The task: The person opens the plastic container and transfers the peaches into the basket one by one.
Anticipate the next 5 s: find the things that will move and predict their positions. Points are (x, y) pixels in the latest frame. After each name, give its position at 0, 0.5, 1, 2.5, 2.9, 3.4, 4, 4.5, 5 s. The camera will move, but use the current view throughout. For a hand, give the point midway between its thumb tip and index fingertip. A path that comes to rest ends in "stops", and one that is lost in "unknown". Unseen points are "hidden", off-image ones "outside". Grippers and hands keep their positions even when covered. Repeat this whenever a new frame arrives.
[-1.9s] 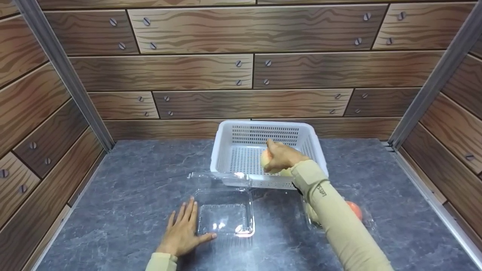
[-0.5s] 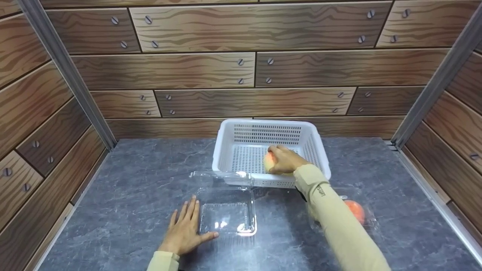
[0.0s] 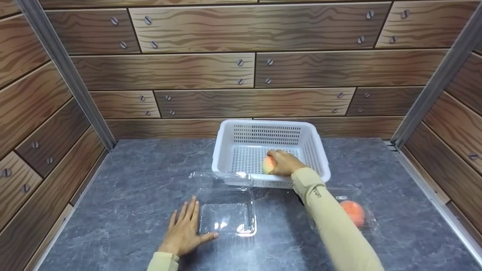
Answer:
right hand: (274, 167) (274, 167) (274, 168) (279, 172) (280, 172) (280, 172) (278, 173) (275, 177) (274, 178)

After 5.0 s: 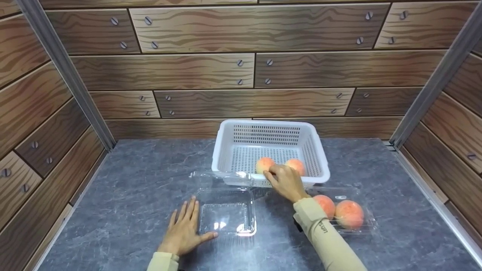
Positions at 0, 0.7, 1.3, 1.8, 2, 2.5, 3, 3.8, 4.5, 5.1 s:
empty clear plastic clamshell container: (224, 205) (225, 207) (220, 207) (216, 208) (213, 208) (200, 207) (187, 196) (180, 184) (173, 173) (173, 172)
right hand: (274, 178) (276, 176) (285, 177) (291, 179) (292, 181) (297, 182) (299, 184) (300, 185) (302, 185) (308, 185)

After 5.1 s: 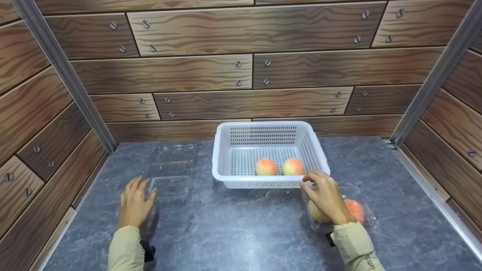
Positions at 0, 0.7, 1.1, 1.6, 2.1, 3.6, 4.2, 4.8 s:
left hand: (163, 187) (211, 190) (239, 198) (268, 206) (296, 215) (323, 226) (327, 220) (329, 220)
right hand: (307, 185) (319, 191) (327, 195) (329, 201) (333, 204) (345, 211) (351, 214) (353, 219)

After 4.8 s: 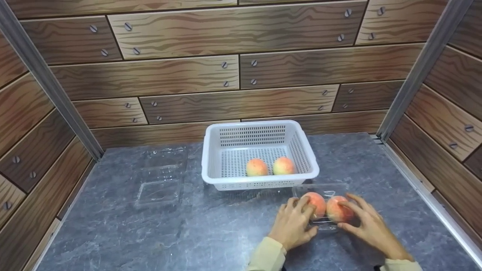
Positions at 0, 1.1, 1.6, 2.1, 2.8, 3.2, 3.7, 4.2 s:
left hand: (320, 217) (323, 217) (323, 215) (325, 213) stops

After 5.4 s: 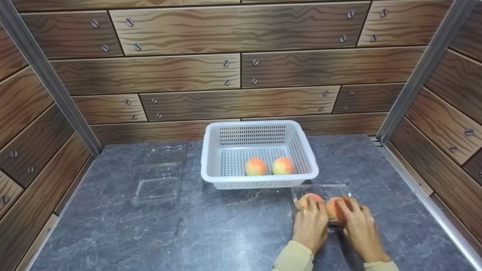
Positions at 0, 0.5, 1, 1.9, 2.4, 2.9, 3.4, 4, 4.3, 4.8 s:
right hand: (347, 212) (346, 213) (347, 214) (347, 215) (347, 214) (348, 214) (348, 213) (350, 210) (351, 208) (352, 201)

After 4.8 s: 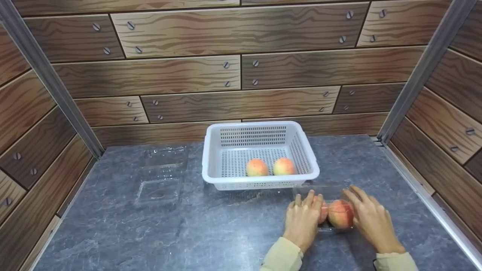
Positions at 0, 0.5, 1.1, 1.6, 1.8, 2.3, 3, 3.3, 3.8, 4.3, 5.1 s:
left hand: (321, 207) (321, 204) (319, 202) (310, 198) (308, 198) (305, 199) (307, 206) (308, 214) (310, 218) (310, 220) (311, 222)
right hand: (353, 201) (354, 191) (355, 188) (361, 190) (363, 190) (368, 190) (372, 192) (367, 198) (351, 203) (340, 209) (337, 212)

